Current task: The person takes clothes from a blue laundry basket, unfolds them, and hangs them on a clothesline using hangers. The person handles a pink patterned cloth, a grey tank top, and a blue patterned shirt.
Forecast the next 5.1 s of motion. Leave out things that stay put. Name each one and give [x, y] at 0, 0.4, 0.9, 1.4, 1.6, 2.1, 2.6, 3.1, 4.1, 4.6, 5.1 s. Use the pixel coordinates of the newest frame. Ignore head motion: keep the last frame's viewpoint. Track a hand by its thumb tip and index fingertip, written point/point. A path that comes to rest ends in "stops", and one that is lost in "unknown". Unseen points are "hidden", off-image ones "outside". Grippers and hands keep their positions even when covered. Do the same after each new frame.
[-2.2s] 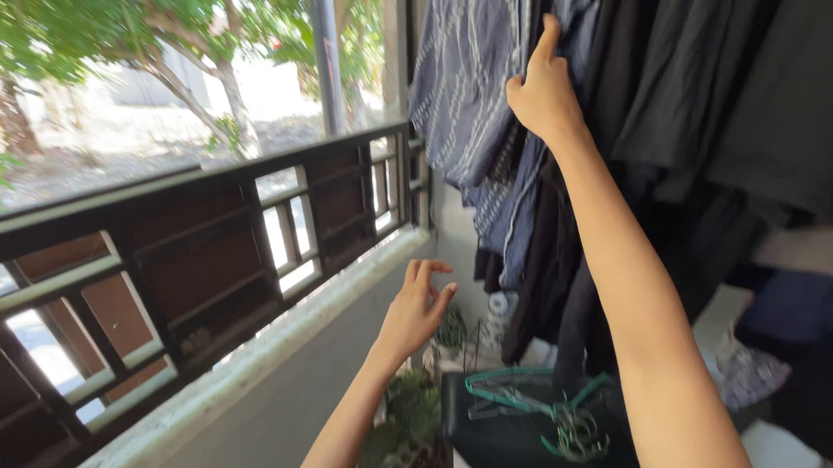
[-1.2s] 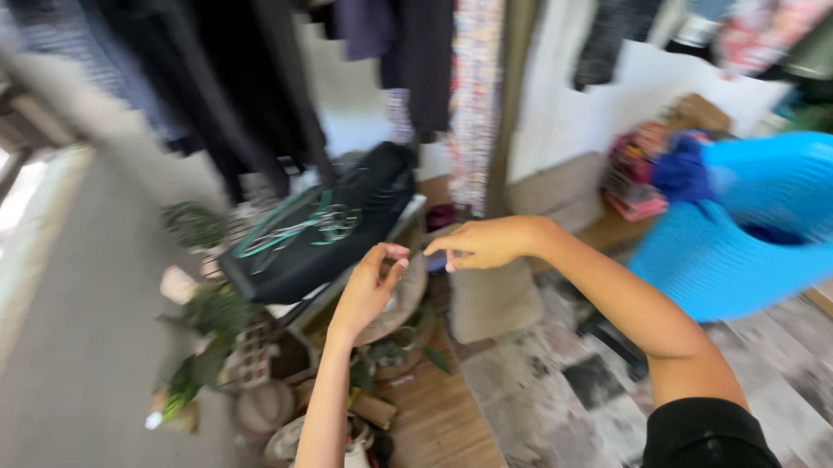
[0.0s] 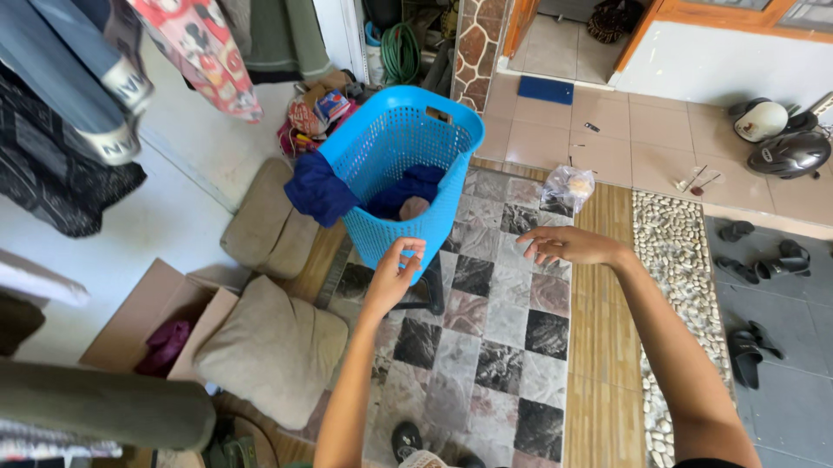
dark green garment with white lining: hidden hidden hidden hidden hidden hidden hidden hidden [407, 146] [398, 150] [390, 155]
crumpled dark blue garment: [410, 189] [410, 189] [410, 189] [410, 189] [410, 189] [410, 189] [410, 189] [412, 175] [418, 191] [422, 176] [408, 171]
left hand: [422, 255]/[422, 244] [387, 201]/[388, 195] [400, 168]/[401, 164] [399, 171]/[397, 167] [399, 176]/[396, 173] [404, 181]/[398, 174] [388, 177]/[382, 169] [374, 180]/[368, 174] [367, 179]/[358, 165] [364, 188]/[355, 179] [367, 202]/[360, 198]
right hand: [538, 247]/[518, 241] [494, 218]/[479, 213] [483, 148]/[472, 140] [465, 135]/[457, 134] [461, 143]/[457, 144] [456, 138]/[454, 142] [447, 157]/[443, 158] [414, 175]/[401, 166] [419, 200]/[409, 212] [388, 158]/[381, 156] [395, 171]/[388, 171]

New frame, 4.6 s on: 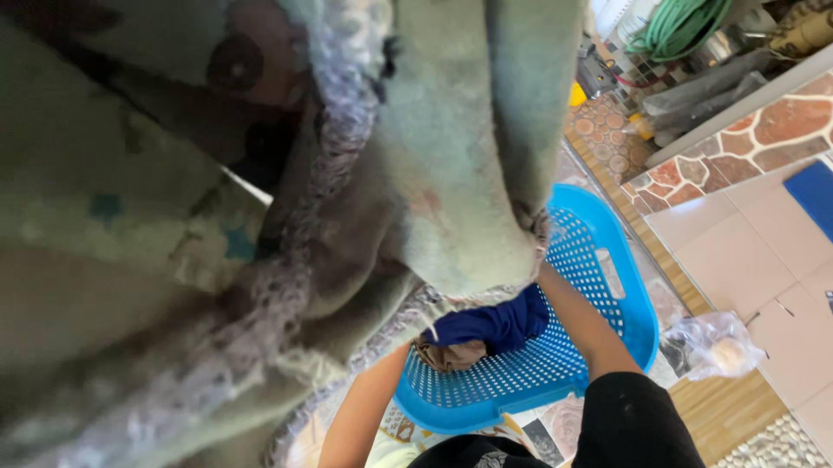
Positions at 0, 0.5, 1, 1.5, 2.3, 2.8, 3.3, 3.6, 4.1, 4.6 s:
dark green garment with white lining: [500, 266] [493, 253] [512, 287] [479, 320] [472, 318] [505, 318] [574, 306] [641, 335] [664, 392] [660, 381]
crumpled dark blue garment: [495, 321] [488, 299] [470, 304] [456, 340] [453, 326] stops
left hand: [424, 277]/[424, 260] [415, 294]/[413, 282] [426, 295]/[423, 287] [450, 335]/[444, 274] [456, 316]/[460, 309] [465, 303]/[489, 287] [534, 371]/[530, 308] [583, 384]/[583, 342] [554, 350]/[573, 334] [541, 359]/[547, 324]
right hand: [488, 254]/[488, 236] [480, 276]/[479, 258] [480, 268]/[483, 262] [485, 297]/[490, 288] [522, 331]/[527, 286] [548, 318]/[542, 303] [640, 313]/[621, 287] [724, 368]/[692, 327] [775, 412]/[734, 361] [762, 451]/[723, 382]

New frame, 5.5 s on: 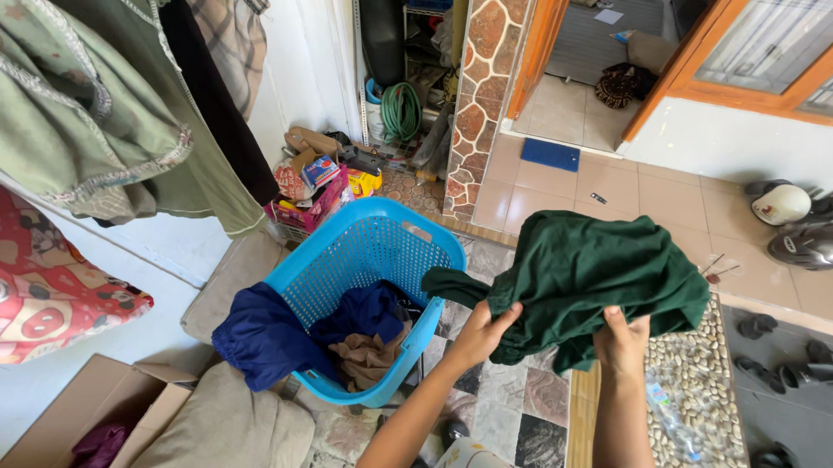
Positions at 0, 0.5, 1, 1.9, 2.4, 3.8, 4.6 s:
dark green garment with white lining: [592, 279] [545, 299] [669, 336] [564, 319] [532, 305] [528, 331] [566, 353]
left hand: [518, 305]/[522, 296] [478, 266]/[486, 260] [600, 283]/[606, 276] [582, 313]/[589, 291] [513, 457]/[527, 442] [569, 329]/[566, 309] [614, 379]/[622, 349]
right hand: [607, 307]/[623, 275] [631, 296]/[617, 290] [742, 329]/[740, 320] [596, 278]/[584, 269] [574, 272]/[565, 268] [520, 324]/[516, 318] [547, 339]/[544, 327]

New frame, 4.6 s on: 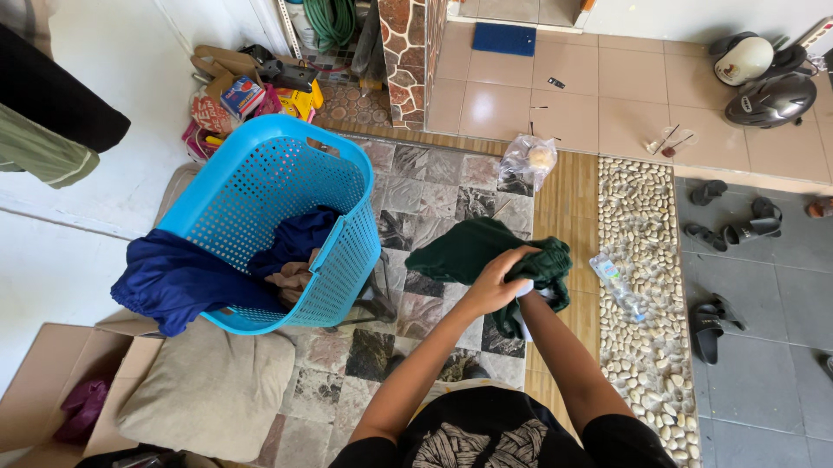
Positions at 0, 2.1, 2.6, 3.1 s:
dark green garment with white lining: [495, 260] [552, 277] [544, 276] [560, 280]
left hand: [530, 282]/[539, 252] [572, 293]/[556, 273] [533, 263]/[523, 251] [580, 289]/[572, 270]

